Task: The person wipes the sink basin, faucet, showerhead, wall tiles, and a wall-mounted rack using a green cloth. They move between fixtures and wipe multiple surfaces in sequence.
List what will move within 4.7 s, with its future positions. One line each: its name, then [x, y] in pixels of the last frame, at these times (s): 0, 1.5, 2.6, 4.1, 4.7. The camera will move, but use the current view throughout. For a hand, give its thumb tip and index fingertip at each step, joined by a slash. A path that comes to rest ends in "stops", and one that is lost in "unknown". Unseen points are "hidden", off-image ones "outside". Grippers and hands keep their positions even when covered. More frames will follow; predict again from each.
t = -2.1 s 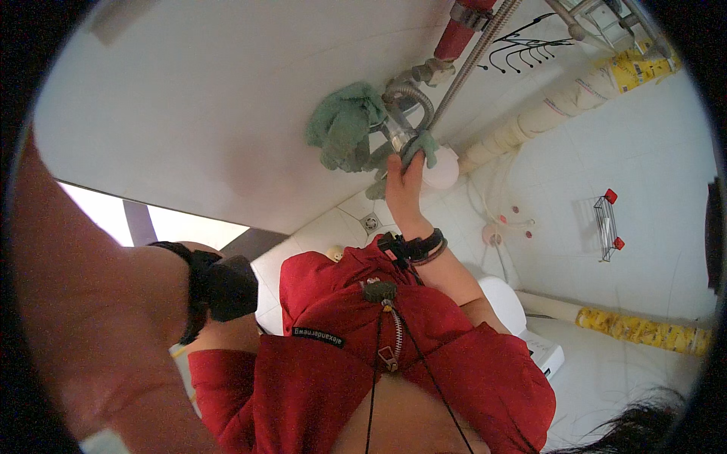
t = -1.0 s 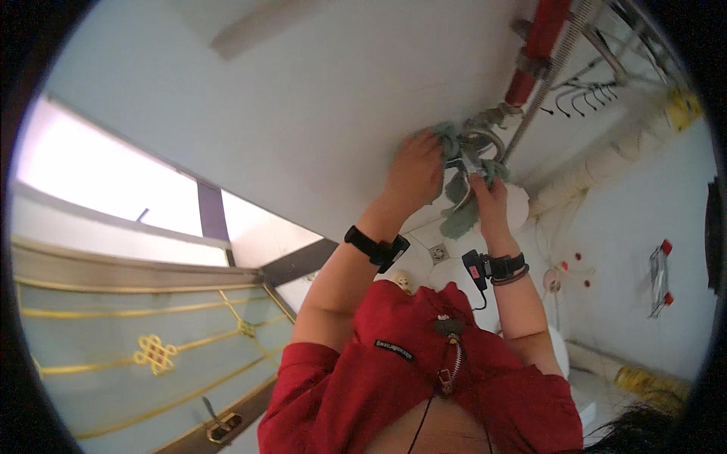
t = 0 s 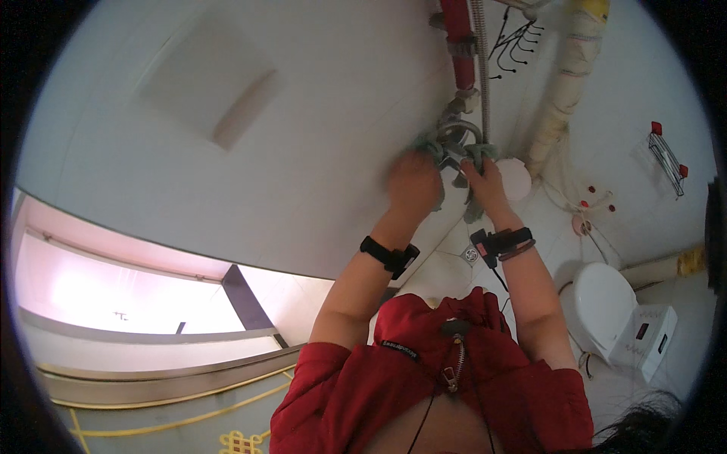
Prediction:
green cleaning cloth: [427, 150] [426, 156] [393, 189] [395, 164] [393, 164]
gray-green cleaning cloth: [477, 168] [464, 202] [494, 207] [456, 128] [448, 123]
left hand: [432, 171]/[428, 157] [430, 174]/[429, 155] [406, 197]/[402, 180] [418, 173]/[413, 157] [417, 172]/[411, 156]
right hand: [465, 162]/[470, 163] [472, 165]/[457, 171] [512, 181]/[498, 188] [455, 123]/[438, 132] [443, 123]/[436, 126]

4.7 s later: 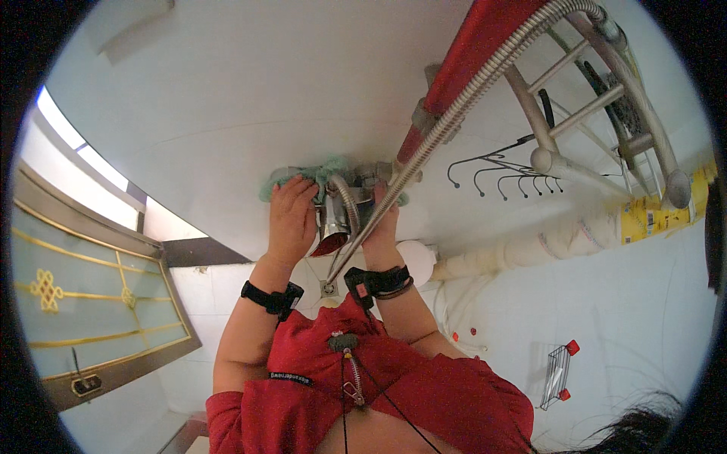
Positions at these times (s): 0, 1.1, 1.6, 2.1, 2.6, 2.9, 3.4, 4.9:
green cleaning cloth: [302, 177] [302, 177] [305, 176] [298, 179] [300, 172] [301, 176] [309, 173] [301, 26]
gray-green cleaning cloth: [386, 188] [376, 180] [371, 177] [393, 190] [386, 197] [387, 199] [383, 202] [388, 258]
left hand: [308, 205]/[315, 188] [307, 208]/[315, 189] [305, 207]/[312, 189] [302, 206]/[312, 188] [304, 204]/[312, 188] [306, 204]/[314, 187] [305, 208]/[308, 186] [314, 65]/[337, 20]
right hand: [379, 184]/[373, 181] [387, 179]/[361, 175] [387, 177]/[364, 172] [376, 188]/[372, 185] [369, 196]/[365, 197] [365, 199]/[365, 192] [377, 198]/[362, 194] [414, 250]/[401, 248]

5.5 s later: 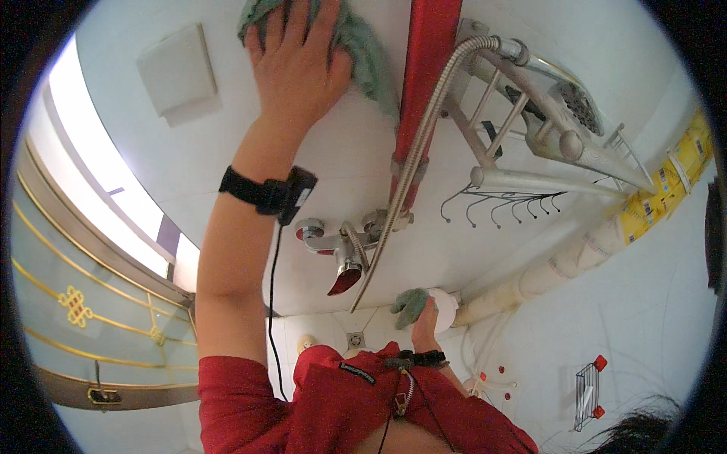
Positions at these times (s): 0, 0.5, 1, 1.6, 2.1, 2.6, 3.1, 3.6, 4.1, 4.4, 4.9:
green cleaning cloth: [335, 40] [305, 192] [205, 184] [204, 232] [138, 117] [240, 156] [336, 18] [340, 197] [349, 175] [264, 223] [174, 181]
gray-green cleaning cloth: [410, 305] [401, 310] [385, 314] [360, 317] [362, 316] [369, 315] [401, 324] [387, 322] [390, 331] [381, 330] [361, 324]
left hand: [328, 51]/outside [294, 217]/[311, 209] [227, 185]/[190, 162] [225, 239]/[206, 218] [159, 122]/[129, 96] [267, 181]/[263, 147] [356, 57]/[393, 28] [324, 222]/[343, 213] [334, 205]/[357, 198] [253, 247]/[268, 241] [202, 188]/[167, 167]
right hand: [433, 296]/[419, 295] [427, 296]/[411, 298] [408, 298]/[402, 298] [385, 297]/[377, 293] [391, 301]/[388, 299] [390, 301]/[386, 299] [424, 320]/[410, 316] [422, 316]/[407, 309] [417, 327]/[402, 321] [410, 322]/[397, 316] [391, 315]/[380, 309]

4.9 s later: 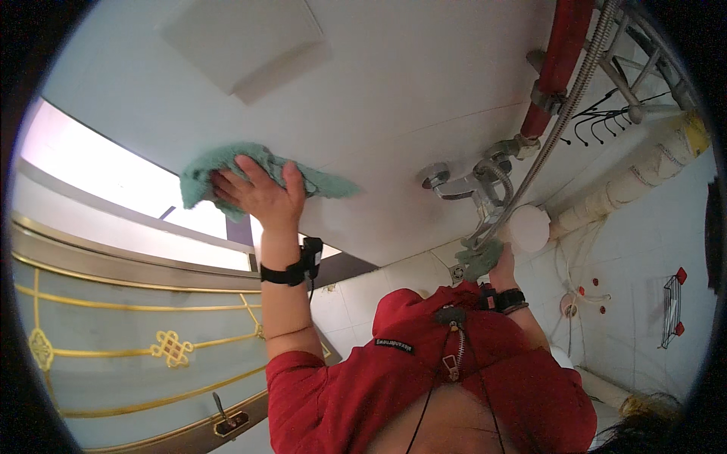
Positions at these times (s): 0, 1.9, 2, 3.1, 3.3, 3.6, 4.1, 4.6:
green cleaning cloth: [256, 173] [459, 127] [460, 130] [438, 171] [434, 169] [432, 172] [436, 165] [459, 100]
gray-green cleaning cloth: [479, 259] [486, 278] [486, 278] [529, 90] [534, 65] [510, 96] [517, 115] [555, 146]
left hand: [291, 167]/[241, 160] [462, 163]/[478, 148] [460, 164]/[476, 147] [416, 165]/[419, 139] [415, 168]/[417, 144] [416, 170]/[414, 146] [412, 147]/[405, 131] [448, 126]/[449, 91]
right hand: [507, 243]/[494, 239] [514, 271]/[496, 264] [514, 270]/[496, 264] [537, 101]/[517, 91] [530, 96]/[525, 79] [510, 114]/[502, 97] [528, 99]/[505, 94] [542, 162]/[545, 138]

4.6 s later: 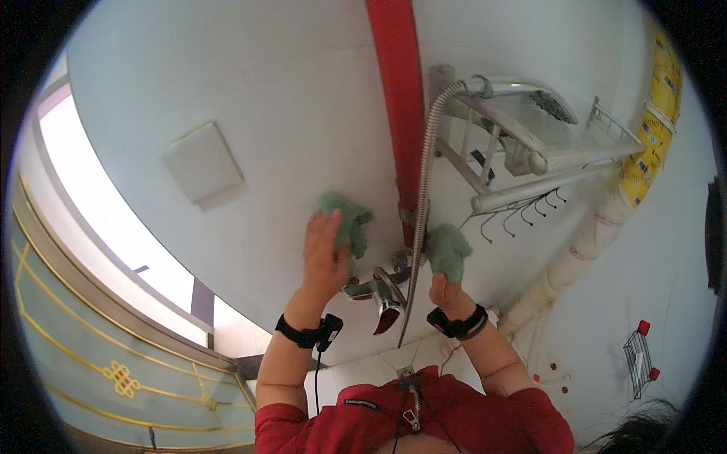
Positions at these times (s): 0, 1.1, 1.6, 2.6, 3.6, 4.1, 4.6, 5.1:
green cleaning cloth: [346, 220] [319, 235] [321, 234] stops
gray-green cleaning cloth: [446, 250] [296, 88] [335, 137] [411, 45] [416, 99] [399, 185] [420, 214] [420, 208]
left hand: [340, 241]/[336, 214] [318, 252]/[315, 234] [322, 251]/[317, 233] [323, 255]/[316, 236] [319, 253]/[317, 237] stops
right hand: [434, 265]/[435, 243] [269, 125]/[276, 102] [318, 148]/[331, 138] [375, 66]/[389, 59] [376, 35]/[435, 40] [383, 134]/[430, 138] [399, 209]/[424, 204] [405, 233]/[412, 226]

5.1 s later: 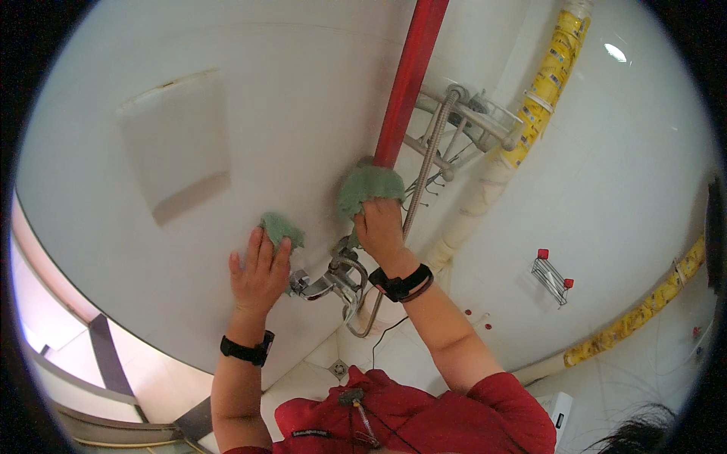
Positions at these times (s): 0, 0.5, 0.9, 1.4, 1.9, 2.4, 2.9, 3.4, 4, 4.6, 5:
green cleaning cloth: [282, 232] [280, 231] [283, 231] [362, 189] [354, 208] [350, 219] [355, 242] [346, 241] [346, 240] [327, 254] [314, 259]
gray-green cleaning cloth: [369, 190] [366, 234] [381, 224] [391, 196] [387, 188] [386, 192] [375, 228] [375, 226] [370, 235] [371, 231] [365, 244]
left hand: [278, 254]/[285, 237] [281, 255]/[283, 238] [280, 256]/[286, 237] [352, 197]/[341, 142] [350, 224]/[337, 178] [350, 226]/[334, 196] [350, 239]/[340, 218] [338, 234]/[329, 209] [341, 253]/[337, 226] [305, 259]/[302, 234] [295, 256]/[293, 240]
right hand: [357, 216]/[363, 208] [369, 245]/[372, 238] [401, 204]/[393, 194] [403, 159]/[387, 157] [403, 162]/[393, 157] [401, 168]/[384, 160] [377, 226]/[365, 220] [383, 224]/[373, 218] [360, 255]/[360, 248] [380, 214]/[365, 210] [373, 209]/[358, 213]

